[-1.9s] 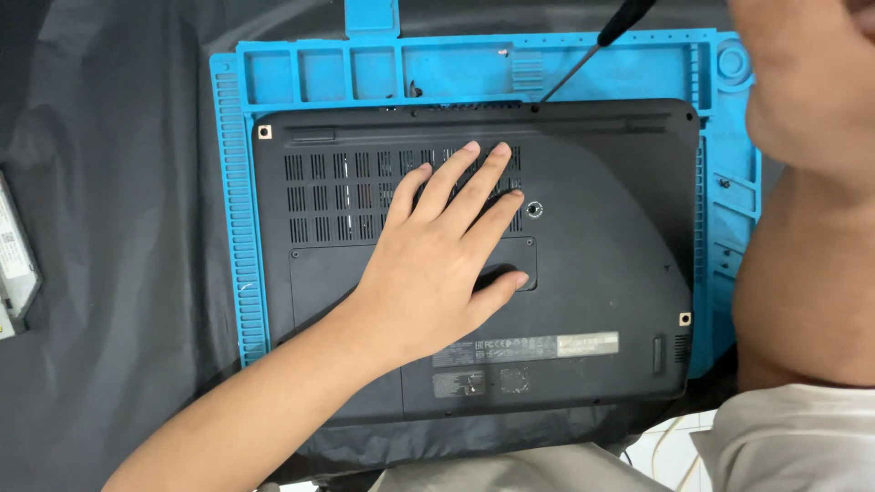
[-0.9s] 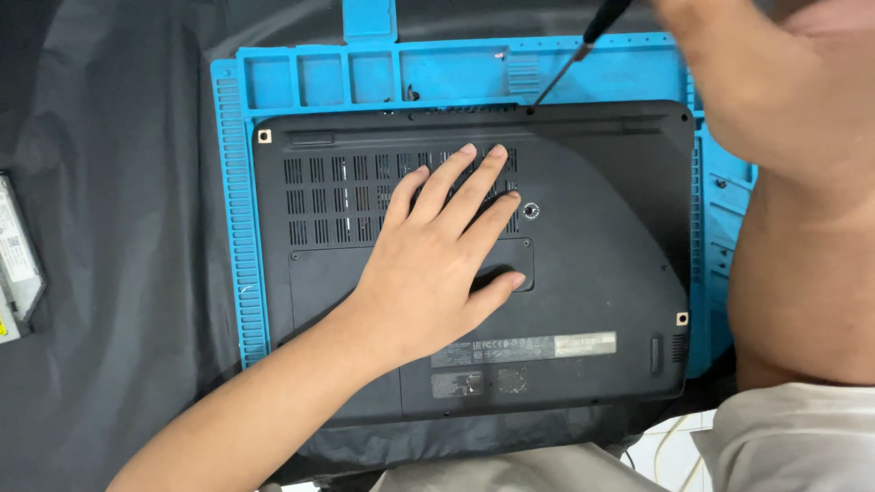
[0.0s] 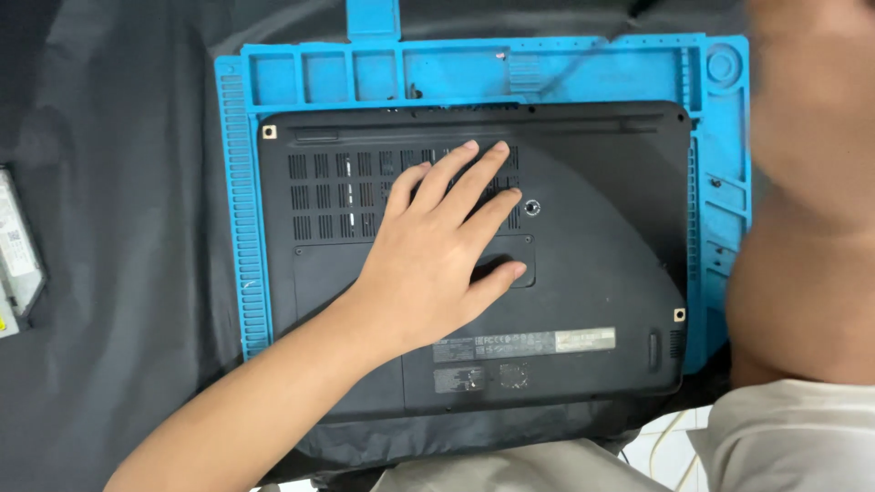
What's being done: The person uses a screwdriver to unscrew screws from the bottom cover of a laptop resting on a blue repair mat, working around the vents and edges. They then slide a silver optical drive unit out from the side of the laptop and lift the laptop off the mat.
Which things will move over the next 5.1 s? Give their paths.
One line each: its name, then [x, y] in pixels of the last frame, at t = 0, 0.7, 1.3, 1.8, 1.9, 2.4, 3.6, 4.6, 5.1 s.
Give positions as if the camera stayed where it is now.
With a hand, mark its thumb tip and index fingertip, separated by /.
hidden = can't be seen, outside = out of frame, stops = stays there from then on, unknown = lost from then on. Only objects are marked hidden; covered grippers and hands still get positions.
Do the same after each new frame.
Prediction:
black screwdriver with blue cap: [632, 14] [642, 158] [623, 186] [659, 181] [665, 179] [653, 183] [648, 208] [669, 130] [647, 153]
left hand: [516, 271]/[510, 194] [513, 259]/[504, 191] [604, 217]/[622, 166] [612, 204]/[629, 178] [616, 199]/[619, 171] [621, 214]/[634, 182] [622, 229]/[612, 192] [577, 183]/[606, 161] [573, 196]/[579, 180]
right hand: [669, 74]/[648, 67] [657, 170]/[752, 74] [652, 164]/[695, 80] [670, 189]/[743, 58] [677, 195]/[792, 64] [705, 181]/[736, 88] [672, 222]/[706, 147] [783, 103]/[806, 41] [674, 176]/[743, 37]

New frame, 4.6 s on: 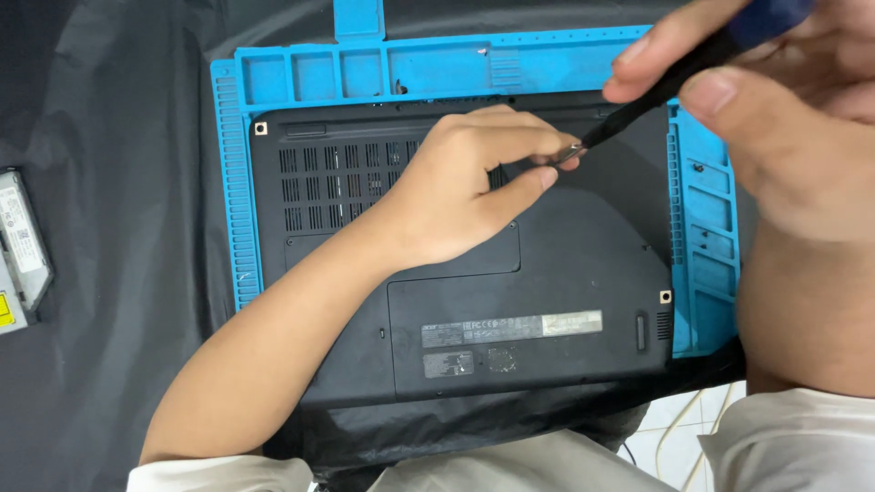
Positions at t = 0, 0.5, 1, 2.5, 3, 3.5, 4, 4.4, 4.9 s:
black screwdriver with blue cap: [622, 119] [600, 141] [593, 150] [619, 122] [626, 120] [636, 118] [618, 121] [627, 120] [626, 117]
left hand: [545, 174]/[570, 152] [542, 187]/[547, 171] [543, 192]/[537, 170] [503, 178]/[526, 153] [504, 176]/[528, 154] [505, 177]/[528, 156] [503, 178]/[526, 157] [503, 176]/[526, 155] [531, 184]/[559, 147]
right hand: [722, 87]/[730, 28] [626, 160]/[656, 26] [662, 155]/[686, 50] [670, 90]/[695, 28] [692, 91]/[696, 73] [705, 76]/[708, 64] [662, 87]/[690, 39] [692, 81]/[701, 66] [711, 68]/[702, 55]

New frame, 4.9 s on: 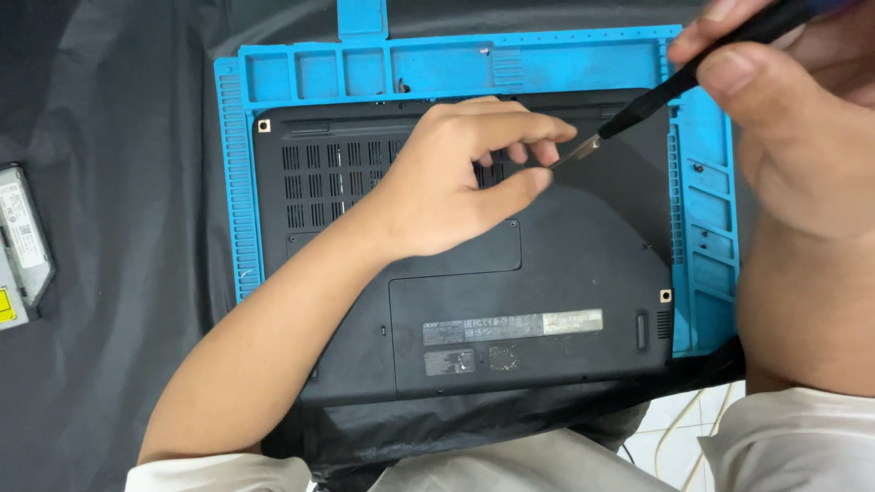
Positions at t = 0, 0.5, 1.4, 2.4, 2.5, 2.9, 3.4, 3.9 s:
black screwdriver with blue cap: [634, 112] [641, 139] [569, 174] [591, 149] [591, 150] [590, 144] [590, 143] [582, 163]
left hand: [539, 178]/[567, 142] [528, 191]/[534, 177] [469, 178]/[467, 177] [534, 180]/[526, 168] [537, 181]/[525, 170] [549, 167]/[539, 138] [540, 164]/[538, 151] [527, 136]/[517, 144]
right hand: [721, 63]/[712, 49] [707, 83]/[745, 78] [600, 181]/[589, 160] [641, 134]/[642, 127] [641, 137]/[640, 128] [628, 147]/[643, 123] [629, 140]/[647, 124] [616, 163]/[643, 150]

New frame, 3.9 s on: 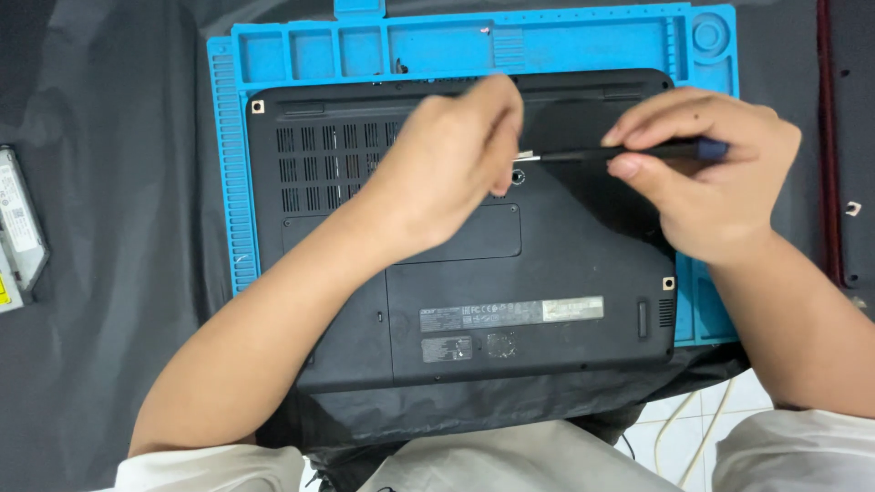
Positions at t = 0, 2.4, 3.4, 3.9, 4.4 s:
black screwdriver with blue cap: [571, 156] [724, 69] hidden hidden outside
left hand: [515, 128]/[505, 136] [501, 95]/[444, 110] [423, 40]/outside [375, 68]/[371, 55] [375, 70]/[377, 61]

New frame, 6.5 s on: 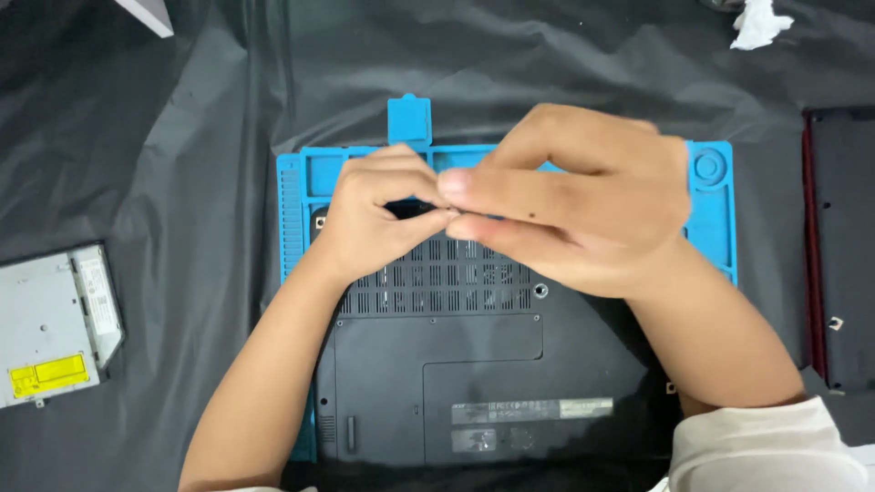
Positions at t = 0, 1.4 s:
black screwdriver with blue cap: [462, 209] [466, 173]
right hand: [461, 224]/[453, 177] [485, 168]/[464, 113]

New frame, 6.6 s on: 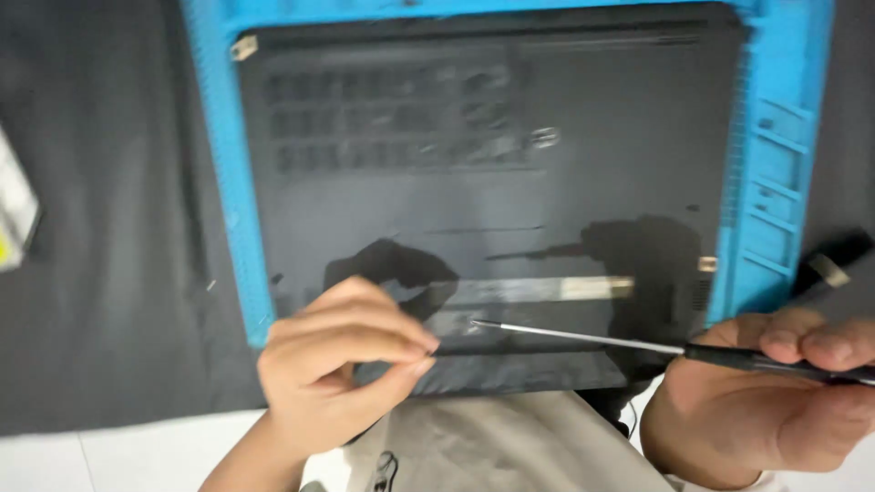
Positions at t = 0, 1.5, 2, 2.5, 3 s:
black screwdriver with blue cap: hidden [631, 350] [684, 316] [636, 291] [653, 198]
left hand: [431, 356]/[417, 348] [364, 354]/[340, 361] [366, 334]/[343, 344] [371, 326]/[324, 324] [330, 321]/[268, 293]

